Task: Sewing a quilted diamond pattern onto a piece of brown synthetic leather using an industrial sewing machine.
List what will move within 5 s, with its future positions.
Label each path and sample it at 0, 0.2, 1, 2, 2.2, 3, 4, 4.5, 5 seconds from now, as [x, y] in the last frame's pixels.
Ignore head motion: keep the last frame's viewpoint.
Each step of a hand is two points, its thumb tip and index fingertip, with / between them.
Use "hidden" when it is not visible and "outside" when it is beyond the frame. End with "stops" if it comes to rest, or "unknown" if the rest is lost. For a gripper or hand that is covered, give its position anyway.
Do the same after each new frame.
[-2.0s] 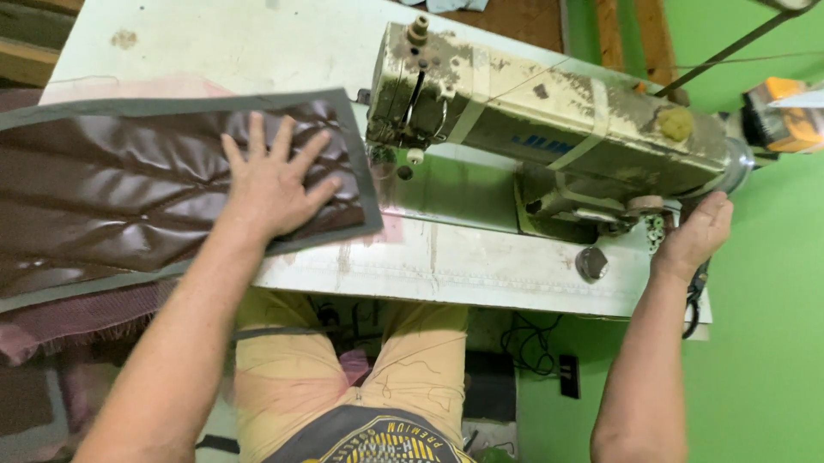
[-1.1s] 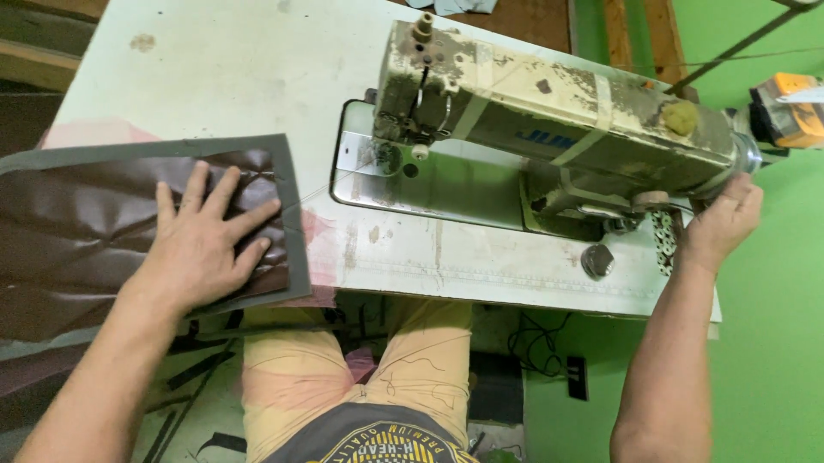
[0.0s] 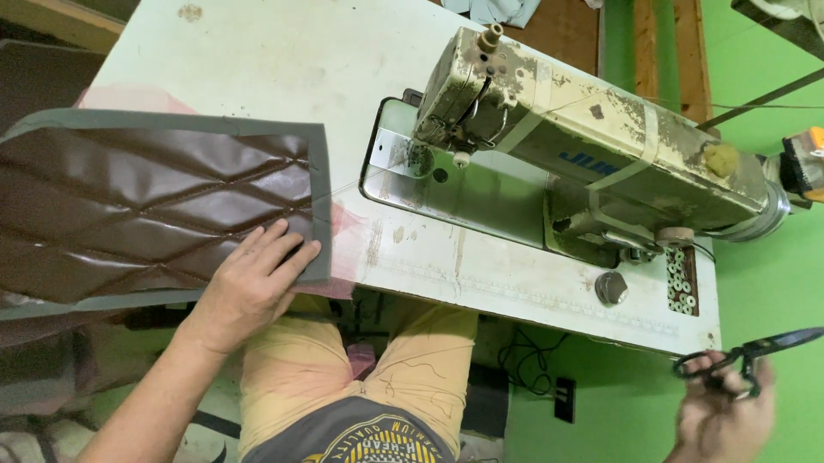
brown quilted synthetic leather panel: [142, 212] [139, 212] [121, 217] [236, 268] [255, 263] [339, 273] [381, 295] [384, 282] [386, 278]
black scissors: [747, 354] [583, 361] [399, 290] [696, 311] [691, 310] stops
left hand: [287, 282]/[314, 247] [284, 282]/[311, 245] [292, 289]/[316, 254] [471, 347]/[473, 306] [484, 340]/[491, 300] [370, 237]/[376, 211] [387, 263]/[409, 211] [389, 239]/[408, 188] [394, 229]/[406, 178]
right hand: [732, 368]/[763, 351] [573, 399]/[582, 343] [404, 320]/[397, 289] [676, 325]/[686, 330] [676, 325]/[701, 329] [443, 214]/[446, 187] [424, 217]/[416, 184] [422, 193]/[419, 163] [428, 178]/[425, 156]

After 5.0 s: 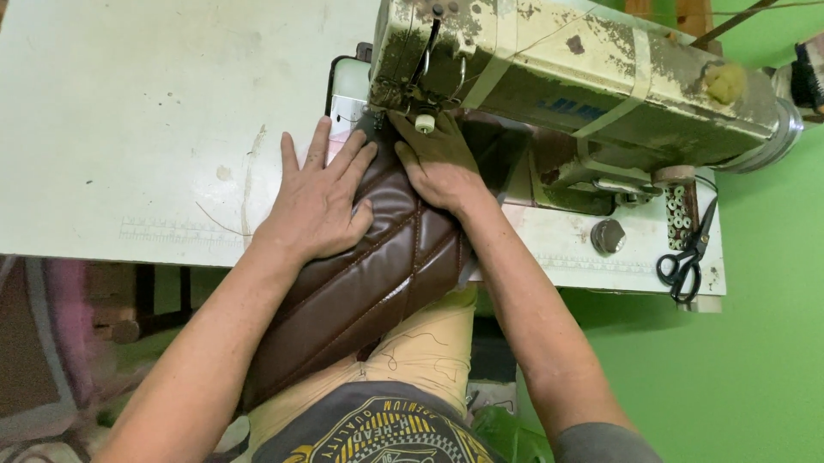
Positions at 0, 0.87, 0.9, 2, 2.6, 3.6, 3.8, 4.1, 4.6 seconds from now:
brown quilted synthetic leather panel: [367, 264] [355, 260] [354, 260] [370, 256] [366, 250] [378, 233] [375, 234] [372, 242] [373, 281]
left hand: [366, 213]/[373, 152] [352, 201]/[338, 104] [347, 197]/[328, 92] [375, 210]/[370, 159] [376, 215]/[364, 160] [380, 215]/[372, 174] [379, 236]/[376, 188] [379, 235]/[372, 185] [372, 252]/[372, 204]
right hand: [399, 147]/[392, 122] [398, 128]/[389, 111] [399, 127]/[388, 106] [400, 129]/[401, 125] [398, 126]/[398, 121] [438, 149]/[454, 165] [464, 300]/[454, 320] [333, 339]/[360, 316] [518, 320]/[523, 314]

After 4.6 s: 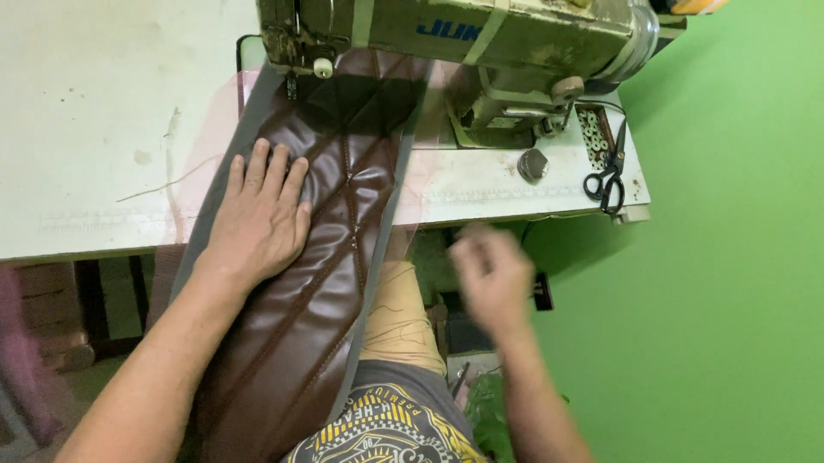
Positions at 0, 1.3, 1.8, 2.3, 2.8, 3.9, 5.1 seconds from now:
brown quilted synthetic leather panel: [315, 238] [309, 259] [302, 259] [309, 243] [304, 220] [283, 182] [233, 153]
left hand: [307, 208]/[300, 166] [326, 225]/[270, 167] [312, 251]/[286, 181] [310, 235]/[284, 172] [308, 209]/[274, 147] [310, 172]/[257, 103] [304, 180]/[262, 121]
right hand: [455, 242]/[461, 239] [320, 147]/[293, 127] [334, 236]/[305, 226] [346, 212]/[348, 175] [343, 190]/[344, 155] [343, 134]/[343, 103] [339, 103]/[342, 83]

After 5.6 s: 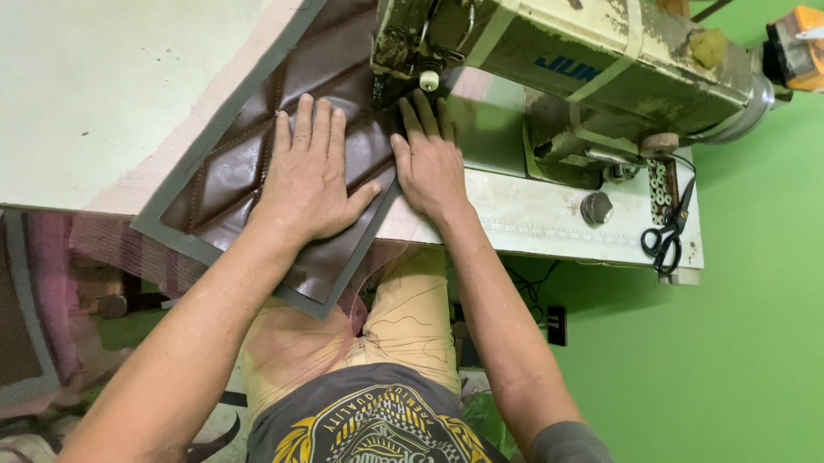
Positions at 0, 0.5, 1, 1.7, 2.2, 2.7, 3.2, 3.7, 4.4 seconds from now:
brown quilted synthetic leather panel: [303, 135] [301, 114] [302, 89] [304, 66] [304, 55] [304, 42] [307, 34] [290, 34] [274, 44]
left hand: [382, 193]/[339, 116] [390, 176]/[343, 91] [391, 170]/[344, 75] [384, 159]/[342, 55] [385, 142]/[348, 34] [359, 140]/[346, 42] [332, 95]/[345, 39] [334, 109]/[342, 77] [369, 141]/[368, 90]
right hand: [391, 139]/[406, 152] [401, 121]/[412, 86] [404, 108]/[415, 80] [403, 81]/[421, 113] [410, 84]/[424, 82] [417, 110]/[447, 123] [437, 116]/[452, 124] [409, 134]/[405, 136] [401, 168]/[398, 133]

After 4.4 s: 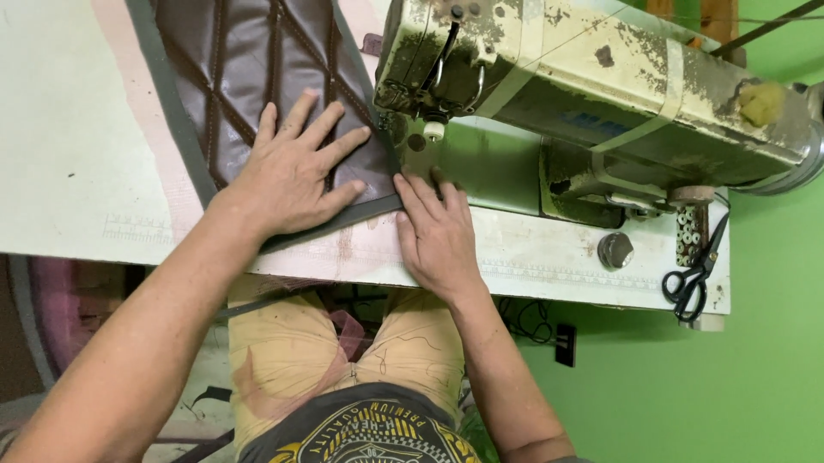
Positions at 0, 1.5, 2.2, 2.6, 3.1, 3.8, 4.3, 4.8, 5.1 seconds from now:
brown quilted synthetic leather panel: [264, 84] [272, 84] [291, 66] [297, 63] [290, 54] [298, 303] [324, 294] [335, 291] [333, 287]
left hand: [366, 186]/[368, 127] [352, 170]/[360, 115] [353, 131]/[366, 74] [346, 128]/[294, 1] [325, 101]/[297, 39] [319, 203]/[317, 165] [350, 182]/[366, 132] [358, 174]/[361, 121] [362, 172]/[361, 119]
right hand: [399, 213]/[398, 176] [389, 199]/[387, 158] [396, 163]/[396, 126] [400, 156]/[400, 115] [409, 137]/[413, 176] [411, 198]/[405, 165] [392, 204]/[391, 164] [405, 188]/[397, 151] [407, 185]/[399, 148]

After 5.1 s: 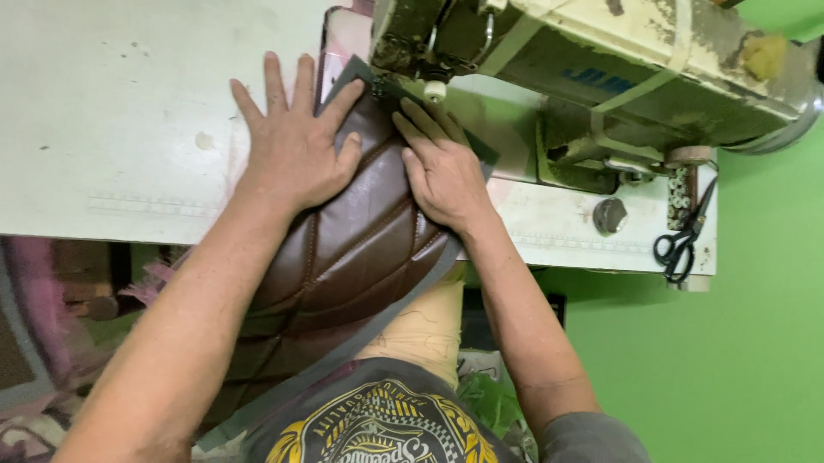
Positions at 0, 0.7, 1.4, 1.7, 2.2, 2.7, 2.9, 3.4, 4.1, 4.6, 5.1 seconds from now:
brown quilted synthetic leather panel: [335, 257] [344, 251] [334, 240] [329, 247] [329, 283] [337, 285] [339, 278] [330, 286] [330, 288] [334, 274] [325, 247]
left hand: [361, 136]/[357, 80] [366, 126]/[358, 67] [362, 81]/[348, 17] [380, 238]/[378, 170] [383, 236]/[396, 177] [383, 239]/[395, 188] [372, 216]/[379, 189] [366, 221]/[345, 178] [349, 233]/[348, 173] [357, 233]/[349, 158] [358, 202]/[343, 122]
right hand: [407, 150]/[397, 111] [407, 139]/[399, 97] [428, 114]/[424, 118] [380, 313]/[396, 282] [354, 352]/[351, 352] [590, 217]/[614, 208] [597, 214]/[619, 207] [392, 132]/[371, 100] [390, 269]/[366, 244] [403, 235]/[410, 196] [399, 202]/[410, 162]

